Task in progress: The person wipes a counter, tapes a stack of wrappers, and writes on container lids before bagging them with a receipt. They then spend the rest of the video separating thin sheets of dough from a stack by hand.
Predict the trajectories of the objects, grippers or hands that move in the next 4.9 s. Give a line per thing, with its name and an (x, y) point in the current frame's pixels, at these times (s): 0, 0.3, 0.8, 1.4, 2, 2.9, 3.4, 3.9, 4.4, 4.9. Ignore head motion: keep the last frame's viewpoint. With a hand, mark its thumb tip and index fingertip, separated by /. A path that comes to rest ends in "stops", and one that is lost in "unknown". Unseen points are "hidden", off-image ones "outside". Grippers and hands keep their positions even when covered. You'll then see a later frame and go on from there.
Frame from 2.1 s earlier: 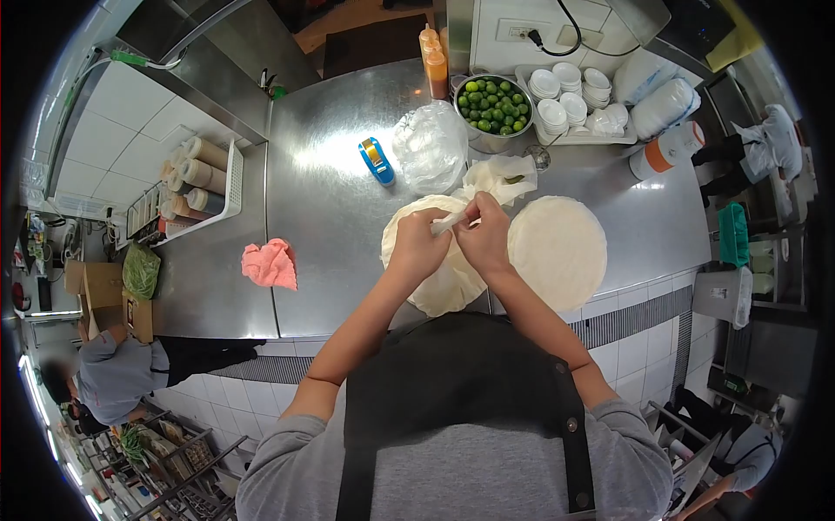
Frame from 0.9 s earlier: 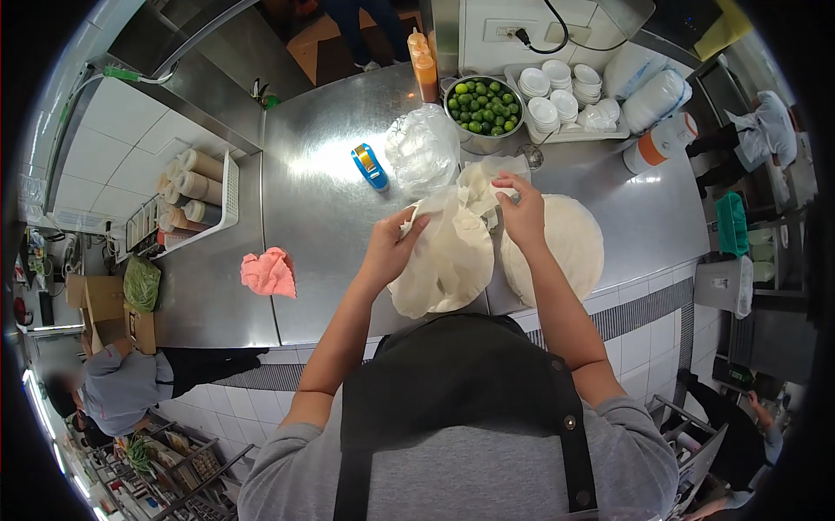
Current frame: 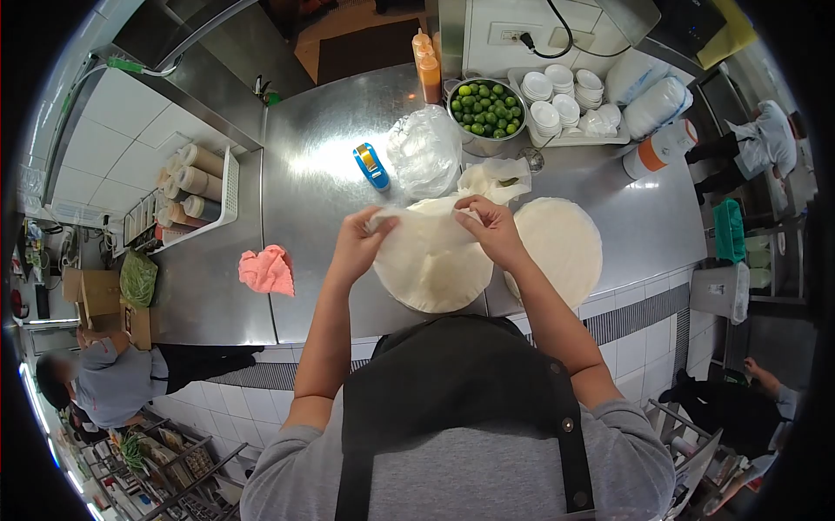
thin round dough sheet: (425, 242) (446, 235) (437, 248) (447, 247) (444, 233) (448, 246) (445, 240) (445, 235) (446, 236) (445, 208)
left hand: (398, 222)/(399, 217) (426, 234)/(428, 204) (421, 223)/(424, 199) (416, 223)/(424, 207) (441, 220)/(427, 216) (448, 217)/(446, 212) (428, 208)/(425, 203) (433, 209)/(429, 201) (441, 205)/(436, 211) (397, 185)/(409, 196)
right hand: (458, 218)/(454, 217) (446, 225)/(465, 231) (450, 225)/(442, 211) (462, 210)/(471, 210) (449, 221)/(454, 216) (455, 220)/(467, 214) (465, 208)/(474, 210) (459, 206)/(466, 202) (463, 202)/(473, 208) (494, 202)/(500, 213)

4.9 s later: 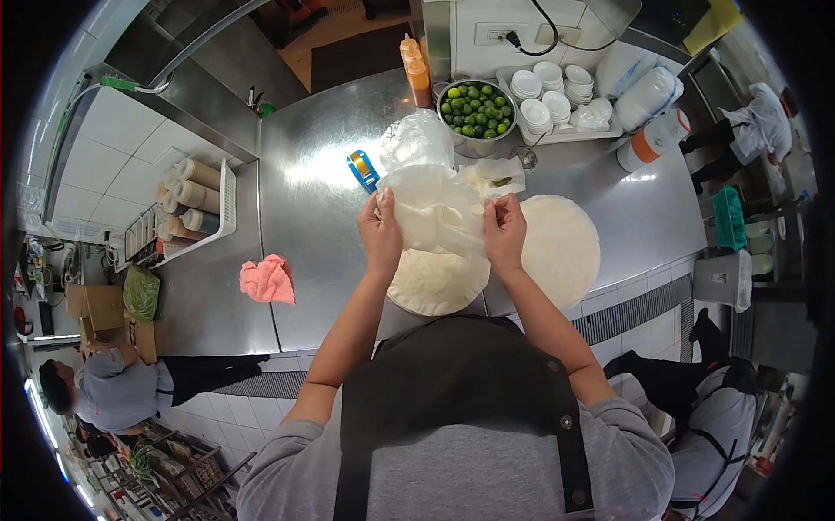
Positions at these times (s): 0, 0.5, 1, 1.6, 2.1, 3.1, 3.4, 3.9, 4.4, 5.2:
thin round dough sheet: (437, 211) (444, 206) (446, 203) (429, 205) (438, 217) (433, 223) (440, 228) (454, 231) (412, 225) (426, 241)
thin round dough sheet: hidden hidden hidden (469, 219) (463, 238) (530, 212) (549, 252) stops
left hand: (389, 191)/(401, 200) (414, 197)/(425, 201) (446, 231)/(434, 230) (417, 204)/(397, 216) (426, 234)/(441, 206) (406, 228)/(416, 193) (409, 231)/(418, 198) (424, 238)/(434, 201) (420, 256)/(418, 196) (420, 264)/(407, 204)
right hand: (487, 202)/(493, 213) (480, 202)/(480, 214) (443, 228)/(451, 225) (483, 218)/(479, 209) (455, 226)/(445, 226) (561, 212)/(548, 202) (581, 258)/(579, 255) (587, 275)/(596, 265) (429, 249)/(430, 232) (427, 241)/(440, 240)

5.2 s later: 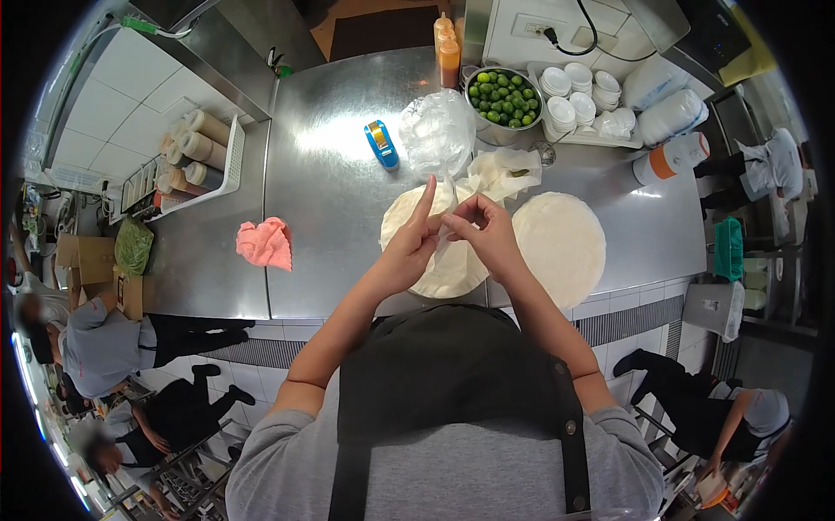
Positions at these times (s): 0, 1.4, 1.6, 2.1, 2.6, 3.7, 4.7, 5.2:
thin round dough sheet: (444, 219) (449, 220) (448, 215) (456, 218) (451, 216) (454, 243) (465, 206) (460, 224)
green leaf strip: hidden (451, 195) (443, 208) (447, 198) hidden (429, 241) (421, 248) (417, 251)
left hand: (434, 242)/(430, 178) (437, 216)/(430, 182) (430, 209)/(426, 184) (438, 217)/(440, 203) (431, 183)/(435, 194) (452, 200)/(443, 198) (456, 196)/(448, 182) (443, 186)/(443, 186)
right hand: (445, 220)/(457, 220) (467, 225)/(471, 225) (473, 227)/(479, 227) (478, 211)/(481, 213) (472, 211)/(464, 209) (468, 218)/(464, 214) (472, 208)/(463, 205) (484, 221)/(481, 213)

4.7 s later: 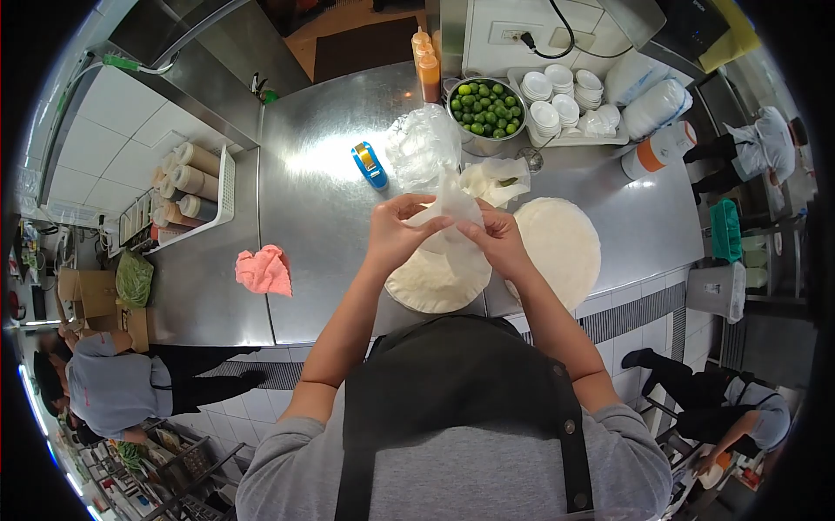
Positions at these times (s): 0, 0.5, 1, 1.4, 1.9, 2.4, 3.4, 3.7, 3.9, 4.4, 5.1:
thin round dough sheet: (454, 224) (451, 241) (417, 242) (433, 231) (444, 238) (442, 243) (503, 252) (500, 228) (484, 212) (460, 201) (448, 217)
green leaf strip: (415, 268) (411, 272) (391, 286) (431, 272) (429, 274) (434, 297) (512, 303) hidden hidden hidden hidden
left hand: (445, 215)/(436, 201) (431, 206)/(432, 205) (405, 205)/(409, 205) (438, 238)/(427, 210) (424, 196)/(424, 196) (414, 201)/(416, 198) (486, 237)/(465, 202) (483, 228)/(481, 216) (468, 204)/(476, 205) (461, 204)/(459, 206) (442, 207)/(445, 195)
right hand: (461, 226)/(452, 223) (474, 236)/(471, 228) (455, 212)/(460, 216) (448, 219)/(440, 213) (463, 216)/(477, 229) (462, 205)/(466, 211) (498, 220)/(487, 213) (504, 202)/(499, 194) (500, 204)/(502, 202) (465, 213)/(475, 207) (469, 212)/(470, 201)

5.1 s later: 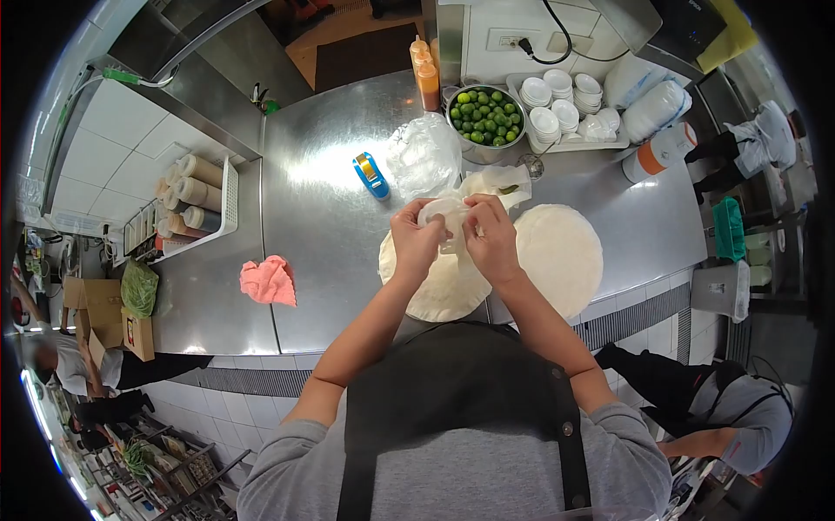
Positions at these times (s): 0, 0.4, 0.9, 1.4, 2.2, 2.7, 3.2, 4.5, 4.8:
thin round dough sheet: (449, 228) (452, 227) (458, 242) (449, 243) (453, 232) (439, 219) (418, 227) (405, 220) (414, 218)
thin round dough sheet: hidden hidden hidden hidden hidden (483, 222) (546, 202) (559, 262) (558, 262)
left hand: (443, 218)/(445, 206) (442, 212)/(439, 203) (456, 226)/(451, 217) (436, 217)/(440, 221) (448, 217)/(451, 216) (430, 213)/(436, 215) (366, 185)/(371, 184) (402, 213)/(403, 212) (413, 215)/(415, 212)
right hand: (469, 222)/(470, 212) (478, 212)/(474, 185) (478, 239)/(477, 217) (475, 234)/(478, 236) (463, 232)/(474, 234) (494, 214)/(484, 211) (581, 191)/(568, 181) (581, 289)/(597, 253) (584, 287)/(597, 249)

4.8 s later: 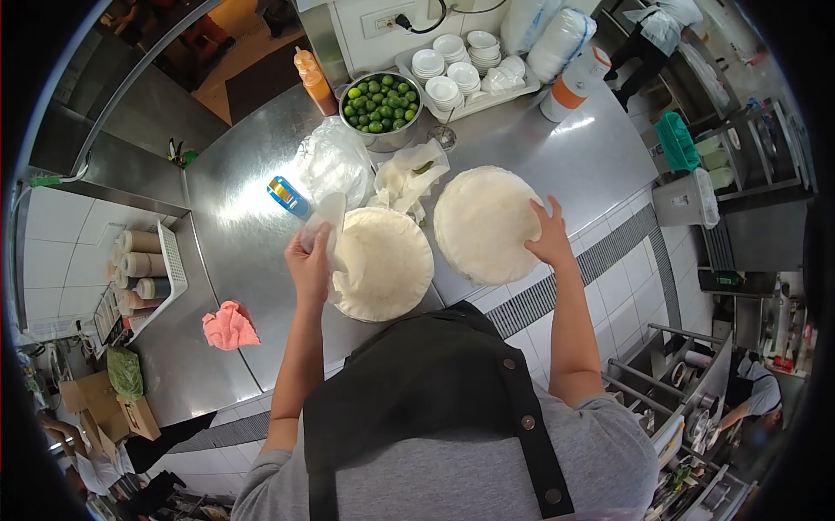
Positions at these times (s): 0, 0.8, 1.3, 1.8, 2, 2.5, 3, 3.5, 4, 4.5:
thin round dough sheet: (326, 228) (341, 239) (368, 225) (351, 233) (347, 234) (348, 237) (352, 235) (370, 252) (435, 210) (495, 230)
green leaf strip: hidden hidden hidden (381, 245) (378, 248) (376, 254) (382, 252) (413, 183) (408, 178) (408, 178)
left hand: (323, 225)/(326, 222) (320, 227)/(334, 222) (325, 230)/(367, 223) (365, 235)/(362, 215) (364, 235)/(359, 216) (358, 229)/(358, 219) (352, 225)/(344, 216) (372, 246)/(362, 224) (420, 231)/(420, 214) (473, 246)/(480, 241)
right hand: (528, 242)/(531, 200) (387, 222)/(378, 197) (377, 260)/(364, 248) (381, 242)/(375, 218) (384, 240)/(378, 218) (387, 237)/(382, 230) (392, 260)/(387, 255) (437, 183)/(433, 164) (459, 192)/(460, 184) (541, 244)/(537, 234)

